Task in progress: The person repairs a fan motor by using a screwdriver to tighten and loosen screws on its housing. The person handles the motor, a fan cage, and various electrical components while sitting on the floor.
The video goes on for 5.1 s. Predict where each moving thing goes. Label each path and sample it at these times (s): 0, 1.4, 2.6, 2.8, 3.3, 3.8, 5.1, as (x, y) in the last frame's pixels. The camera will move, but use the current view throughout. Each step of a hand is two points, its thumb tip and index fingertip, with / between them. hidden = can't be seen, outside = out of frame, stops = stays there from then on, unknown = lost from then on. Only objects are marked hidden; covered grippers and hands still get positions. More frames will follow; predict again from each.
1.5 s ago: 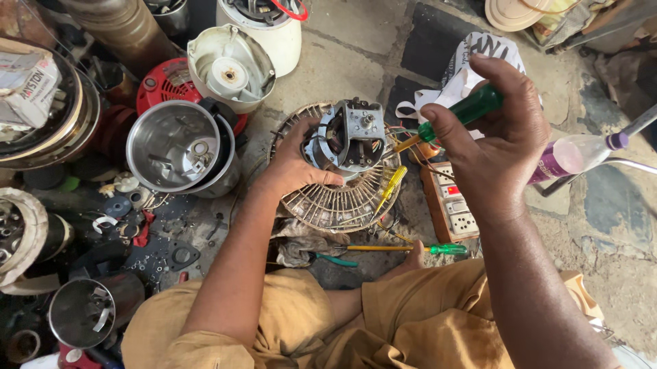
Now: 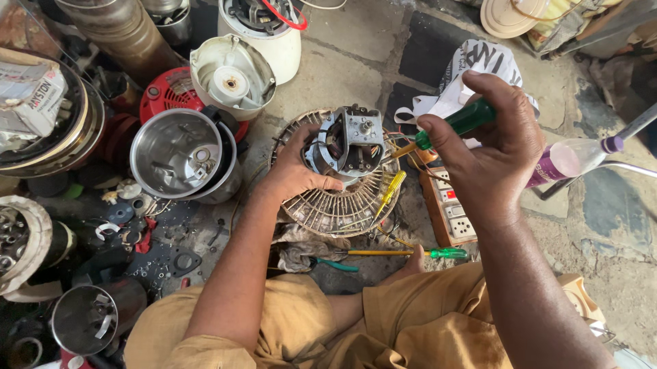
large screwdriver with dark green handle: (433, 135) (429, 135) (429, 129) (430, 126) (432, 128) (423, 131) (389, 129)
right hand: (425, 123)/(467, 88) (425, 126)/(450, 75) (432, 123)/(453, 70) (433, 122)/(456, 69) (434, 125)/(467, 74) (422, 138)/(440, 85) (391, 133)/(429, 74)

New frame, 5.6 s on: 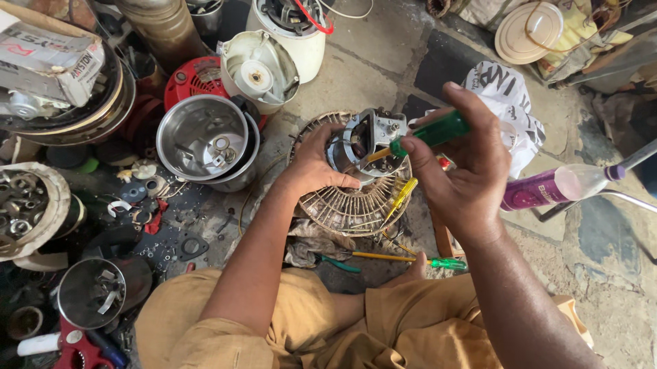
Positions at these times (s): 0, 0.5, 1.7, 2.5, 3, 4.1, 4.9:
large screwdriver with dark green handle: (413, 141) (411, 143) (404, 130) (417, 135) (409, 148) (411, 145) (418, 128)
left hand: (356, 186)/(343, 129) (356, 187)/(341, 130) (359, 184)/(342, 127) (360, 186)/(341, 126) (358, 185)/(339, 125) (371, 187)/(349, 129) (368, 186)/(345, 125)
right hand: (408, 144)/(452, 98) (406, 145)/(447, 104) (413, 130)/(432, 73) (424, 131)/(455, 83) (404, 145)/(429, 109) (417, 157)/(402, 142) (429, 135)/(403, 109)

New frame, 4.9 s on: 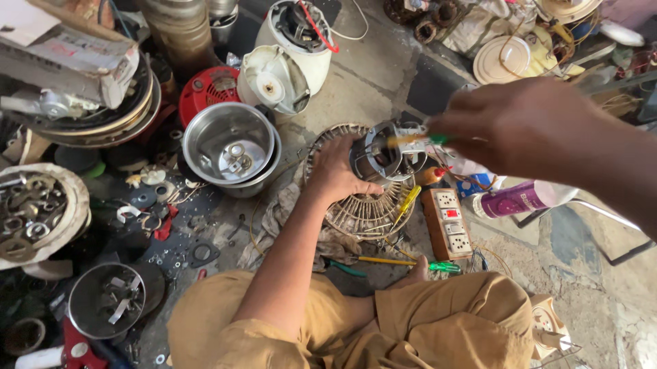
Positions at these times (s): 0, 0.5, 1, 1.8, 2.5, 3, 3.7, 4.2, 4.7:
metal electric motor with wires: (389, 153) (374, 158) (362, 162) (368, 161) stops
large screwdriver with dark green handle: (441, 138) (514, 107) (495, 104) (477, 96) (481, 91) (483, 92) (475, 94) stops
left hand: (379, 193)/(358, 137) (371, 196)/(354, 138) (351, 200)/(348, 140) (364, 199)/(348, 143) (360, 201)/(348, 144) (362, 200)/(348, 145) (364, 197)/(351, 145) (364, 198)/(352, 144) (358, 200)/(349, 142)
right hand: (452, 144)/(429, 121) (522, 105)/(561, 75) (488, 103)/(545, 62) (461, 88)/(511, 53) (473, 87)/(499, 49) (471, 88)/(503, 41) (468, 91)/(497, 51) (468, 98)/(495, 57) (470, 99)/(500, 57)

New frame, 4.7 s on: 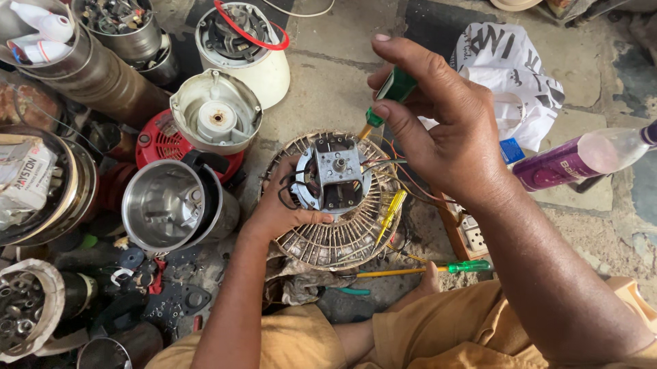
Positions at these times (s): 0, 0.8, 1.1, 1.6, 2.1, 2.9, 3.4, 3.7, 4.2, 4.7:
metal electric motor with wires: (333, 176) (333, 173) (340, 171) (347, 172) (345, 173) (347, 169) stops
large screwdriver with dark green handle: (380, 109) (368, 116) (385, 119) (296, 208) (296, 221) (299, 214) (308, 209) (310, 213) (322, 213) (314, 212)
left hand: (329, 222)/(306, 160) (332, 219)/(309, 158) (336, 216)/(313, 155) (340, 218)/(319, 156) (339, 218)/(318, 155) (341, 218)/(318, 151) (345, 217)/(321, 153) (346, 216)/(321, 154) (349, 214)/(322, 153) (347, 220)/(322, 153)
right hand: (379, 109)/(387, 51) (370, 112)/(367, 50) (390, 111)/(402, 68) (370, 160)/(379, 105) (333, 194)/(341, 147) (344, 191)/(348, 163) (339, 189)/(349, 165) (354, 200)/(377, 171) (365, 192)/(374, 164) (354, 199)/(372, 169)

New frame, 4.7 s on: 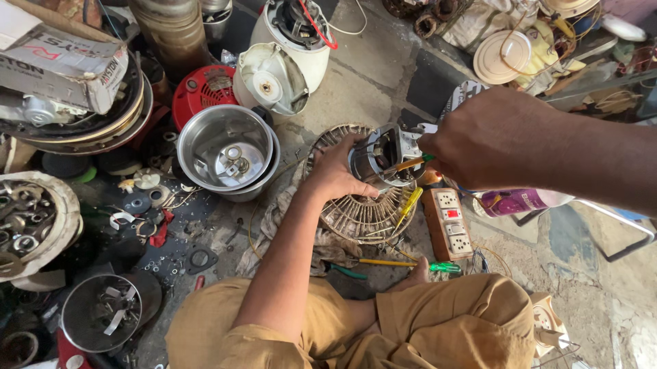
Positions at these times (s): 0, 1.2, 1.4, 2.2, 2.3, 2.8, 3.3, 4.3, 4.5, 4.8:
metal electric motor with wires: (388, 157) (395, 154) (395, 154) (395, 155) (394, 154) (394, 147) (365, 139) (345, 175) (335, 175) (338, 174)
large screwdriver with dark green handle: (431, 155) (435, 169) (434, 173) (419, 154) (419, 158) (455, 195) (390, 357) stops
left hand: (377, 199)/(361, 138) (385, 195)/(368, 136) (386, 195)/(367, 133) (385, 196)/(368, 142) (385, 193)/(366, 137) (389, 186)/(368, 119) (383, 167)/(360, 120) (324, 192)/(339, 163) (303, 181)/(328, 158) (308, 181)/(332, 160)
right hand: (434, 163)/(444, 146) (443, 167)/(460, 156) (446, 167)/(459, 160) (424, 162)/(443, 155) (427, 164)/(445, 156) (446, 203)/(444, 174) (415, 257)/(399, 244) (399, 216)/(380, 227) (391, 222)/(383, 224) (404, 206)/(373, 187)

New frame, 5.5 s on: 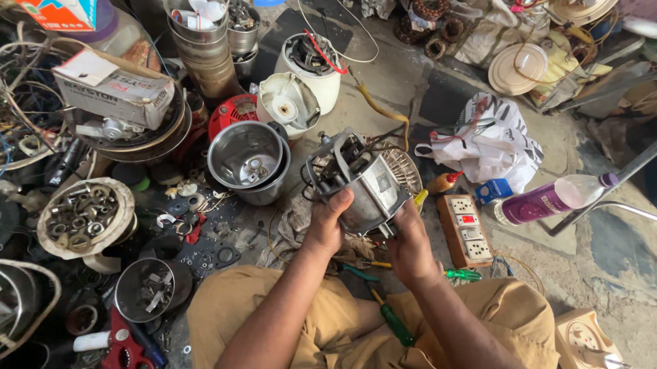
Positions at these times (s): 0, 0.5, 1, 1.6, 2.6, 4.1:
metal electric motor with wires: (358, 186) (353, 178) (352, 182) (365, 182) (346, 182) (342, 180)
left hand: (343, 195)/(349, 168) (338, 189)/(345, 167) (329, 190)/(352, 174) (355, 198)/(356, 174) (314, 182)/(342, 164) (333, 175)/(336, 167)
right hand: (404, 202)/(383, 186) (397, 204)/(380, 183) (395, 198)/(373, 194) (412, 204)/(395, 182) (421, 200)/(402, 192) (385, 186)/(373, 183)

